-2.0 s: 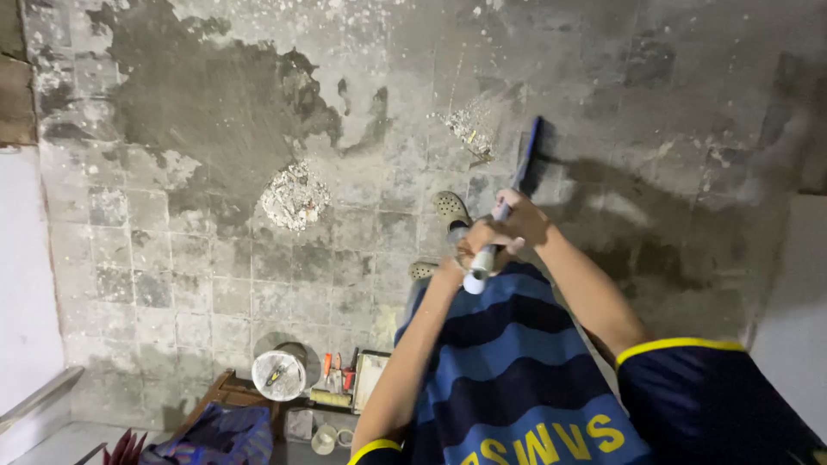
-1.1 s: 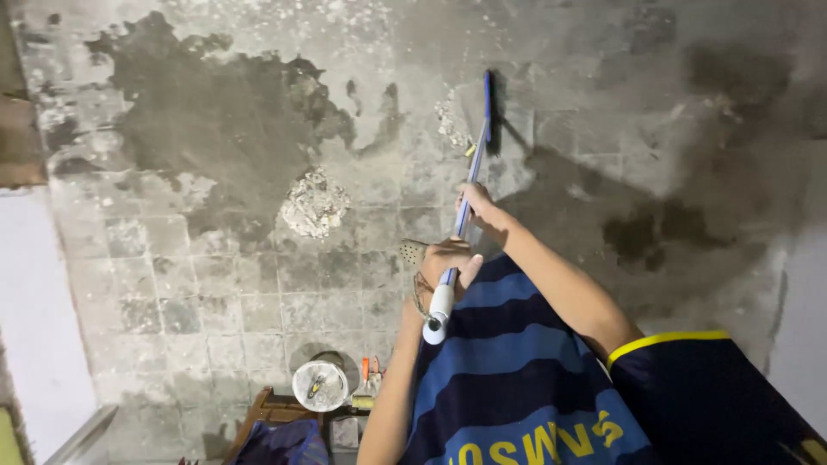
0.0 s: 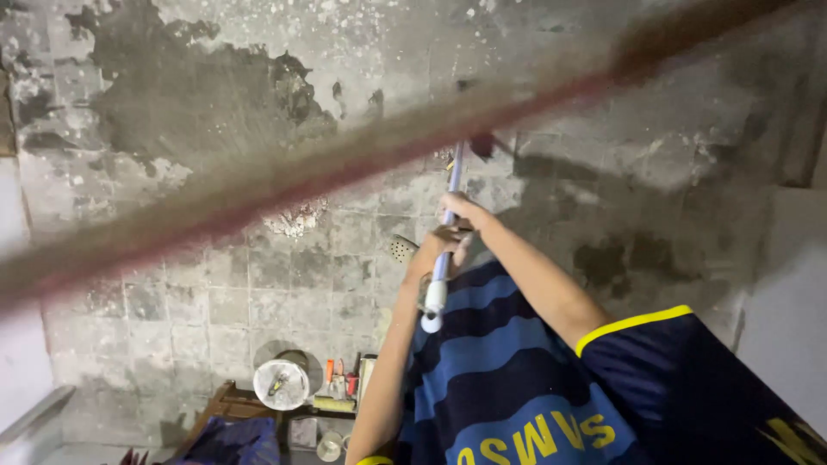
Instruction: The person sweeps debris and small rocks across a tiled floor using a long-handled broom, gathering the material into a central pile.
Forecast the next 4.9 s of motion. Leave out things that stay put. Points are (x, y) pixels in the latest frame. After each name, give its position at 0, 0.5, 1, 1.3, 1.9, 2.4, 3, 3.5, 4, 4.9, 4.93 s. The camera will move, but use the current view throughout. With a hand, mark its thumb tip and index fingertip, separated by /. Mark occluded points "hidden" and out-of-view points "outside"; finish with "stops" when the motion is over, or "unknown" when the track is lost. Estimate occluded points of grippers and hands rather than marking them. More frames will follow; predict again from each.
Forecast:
blue long-handled broom: (452, 191) (549, 197) (653, 211) (592, 198) (457, 222) (504, 224) (445, 237) (442, 249) (489, 212) (476, 216) (476, 221)
white debris and small rocks: (445, 145) (445, 145) (445, 145) (445, 145) (428, 157) (434, 164) (416, 162) (418, 166) (425, 157) stops
left hand: (472, 250)/(466, 247) (571, 264)/(556, 260) (684, 245)/(687, 237) (621, 231)/(609, 238) (492, 266)/(481, 282) (544, 277)/(524, 293) (474, 284)/(463, 299) (469, 303)/(454, 320) (519, 252)/(507, 255) (473, 249)/(486, 256) (472, 251)/(485, 258)
right hand: (440, 200)/(440, 205) (521, 195)/(530, 202) (627, 211)/(631, 216) (568, 211)/(568, 214) (439, 234)/(440, 238) (483, 227)/(496, 231) (435, 244)/(439, 247) (433, 251)/(437, 255) (476, 210)/(482, 211) (464, 217)/(466, 223) (464, 219)/(466, 225)

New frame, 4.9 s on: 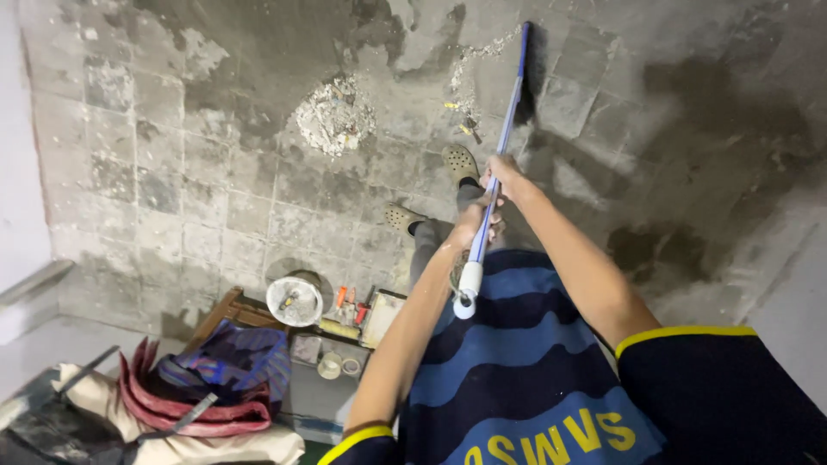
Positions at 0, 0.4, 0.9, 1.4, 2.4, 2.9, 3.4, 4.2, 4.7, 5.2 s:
blue long-handled broom: (499, 164) (448, 190) (456, 159) (444, 163) (418, 179) (393, 186) (369, 182) (402, 138) (345, 159) (402, 152)
white debris and small rocks: (464, 81) (454, 86) (379, 81) (379, 81) (379, 81) (379, 81) (355, 59) (372, 54) (339, 66) (344, 57)
left hand: (489, 194)/(499, 204) (437, 229)/(443, 242) (456, 186)/(463, 199) (444, 177)/(449, 188) (422, 227)/(409, 221) (392, 222)/(377, 235) (353, 202)/(344, 219) (397, 158)/(390, 169) (333, 165)/(327, 184) (388, 177)/(374, 187)
right hand: (484, 161)/(485, 168) (440, 190)/(439, 189) (449, 158)/(450, 163) (435, 139)/(436, 151) (421, 144)/(421, 153) (394, 173)/(394, 179) (378, 165)/(379, 168) (402, 124)/(405, 124) (354, 147)/(355, 157) (413, 134)/(414, 141)

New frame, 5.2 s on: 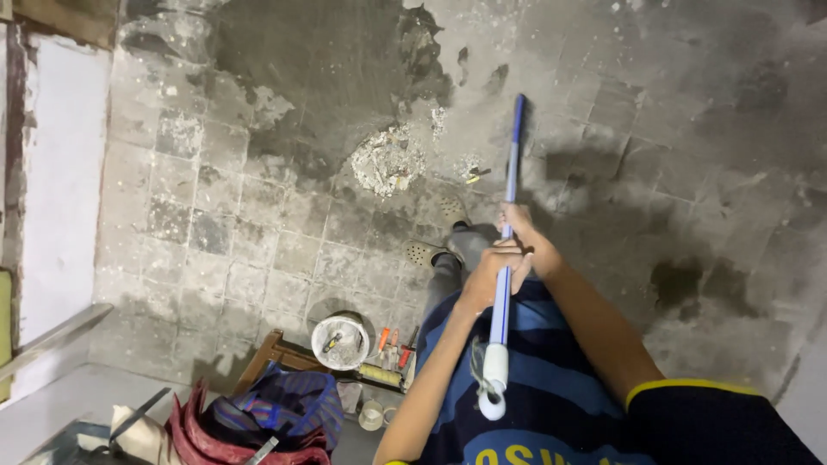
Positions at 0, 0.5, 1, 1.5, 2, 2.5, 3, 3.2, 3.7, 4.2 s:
blue long-handled broom: (508, 226) (489, 231) (404, 225) (445, 217) (566, 194) (523, 209) (440, 223) (437, 216) (459, 225) (401, 225)
white debris and small rocks: (438, 132) (438, 132) (414, 138) (401, 161) (401, 161) (401, 161) (406, 157) (386, 159) stops
left hand: (528, 263)/(511, 272) (503, 267)/(491, 267) (404, 251)/(385, 263) (448, 251)/(433, 258) (586, 228)/(578, 233) (558, 249)/(547, 255) (464, 250)/(456, 264) (455, 244)/(445, 256) (475, 261)/(473, 261) (400, 261)/(391, 267)
right hand: (498, 201)/(499, 208) (467, 206)/(479, 207) (407, 200)/(409, 207) (445, 194)/(450, 200) (556, 174)/(558, 185) (504, 196)/(508, 200) (432, 207)/(433, 209) (429, 194)/(431, 194) (437, 201)/(447, 212) (399, 205)/(401, 212)

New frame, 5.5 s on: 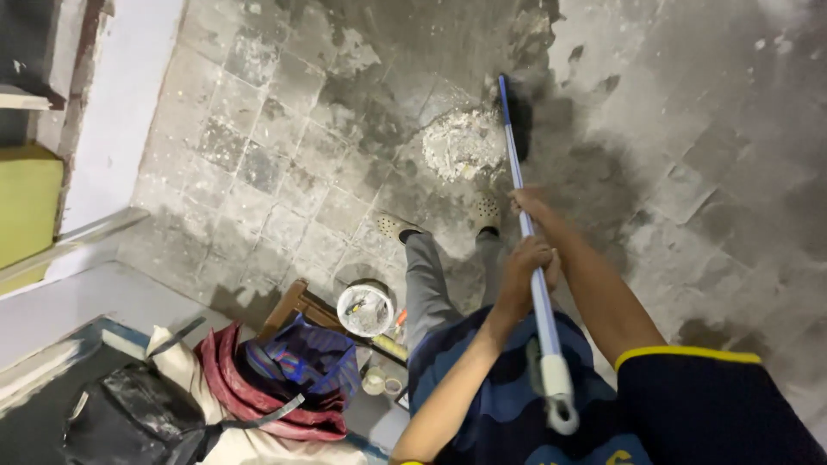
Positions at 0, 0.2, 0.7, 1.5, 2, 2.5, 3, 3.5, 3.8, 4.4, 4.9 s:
blue long-handled broom: (525, 217) (498, 229) (490, 235) (501, 265) (449, 255) (439, 253) (512, 247) (486, 233) (468, 235) (497, 248) (468, 260)
left hand: (552, 256)/(543, 263) (523, 265)/(512, 280) (511, 270)/(499, 282) (513, 310)/(505, 308) (440, 299)/(429, 299) (442, 282)/(433, 283) (526, 277)/(519, 275) (501, 263)/(493, 265) (482, 261)/(472, 268) (507, 286)/(497, 288) (477, 298)/(470, 294)
right hand: (497, 184)/(501, 194) (480, 196)/(481, 204) (475, 198)/(479, 199) (495, 225)/(495, 234) (453, 221)/(453, 227) (443, 208)/(445, 217) (520, 209)/(515, 217) (479, 191)/(480, 207) (469, 194)/(467, 206) (505, 205)/(503, 208) (474, 193)/(473, 203)

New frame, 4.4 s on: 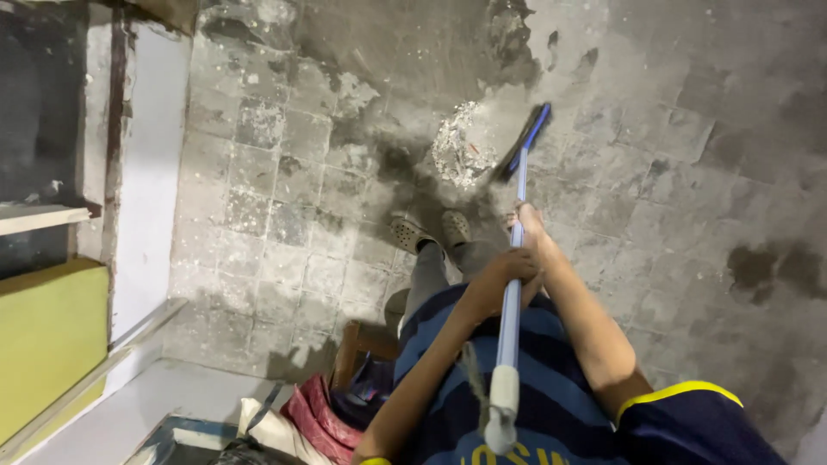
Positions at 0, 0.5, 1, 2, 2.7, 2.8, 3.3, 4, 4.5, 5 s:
blue long-handled broom: (517, 243) (492, 262) (468, 255) (710, 290) (798, 294) (803, 295) (825, 254) (816, 270) outside (731, 267)
white debris and small rocks: (461, 146) (461, 146) (469, 151) (489, 177) stops
left hand: (538, 279)/(529, 283) (511, 297)/(502, 294) (481, 288)/(465, 289) (749, 340)/(771, 339) outside/(824, 318) outside/(826, 312) outside outside outside outside
right hand: (513, 198)/(511, 201) (480, 195)/(481, 205) (475, 212)/(472, 219) (690, 236)/(690, 237) (791, 254)/(798, 254) (805, 254)/(809, 255) (808, 217)/(799, 222) (735, 212)/(724, 229) (802, 204)/(807, 208) (666, 241)/(664, 237)

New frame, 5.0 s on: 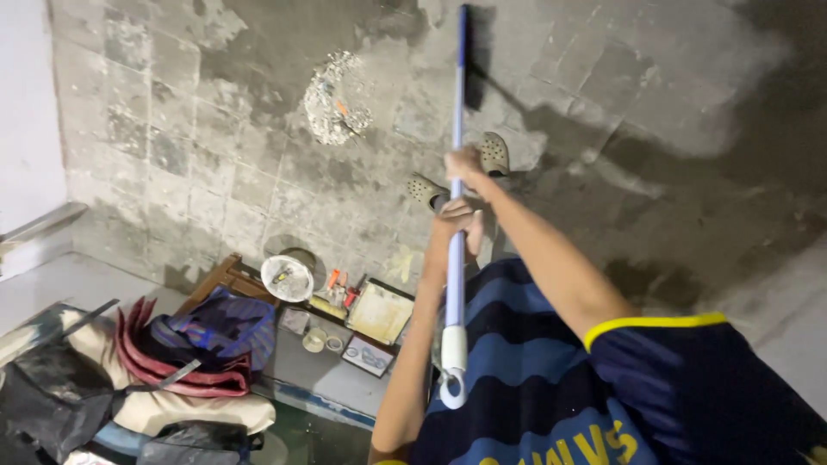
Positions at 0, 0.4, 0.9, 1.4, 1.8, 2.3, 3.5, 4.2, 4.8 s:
blue long-handled broom: (456, 187) (404, 184) (613, 170) (754, 187) (658, 184) (592, 184) (427, 122) (371, 133) (452, 94)
left hand: (479, 224)/(466, 227) (427, 202)/(420, 213) (664, 196)/(643, 206) (818, 228)/(800, 227) (744, 218)/(712, 227) (675, 212)/(659, 231) (437, 146)/(432, 156) (367, 145)/(367, 157) (457, 111)/(452, 115)
right hand: (447, 165)/(449, 161) (397, 145)/(396, 155) (599, 135)/(598, 145) (707, 167)/(705, 176) (618, 160)/(618, 167) (549, 158)/(553, 162) (428, 115)/(432, 121) (374, 112)/(378, 119) (448, 71)/(448, 78)

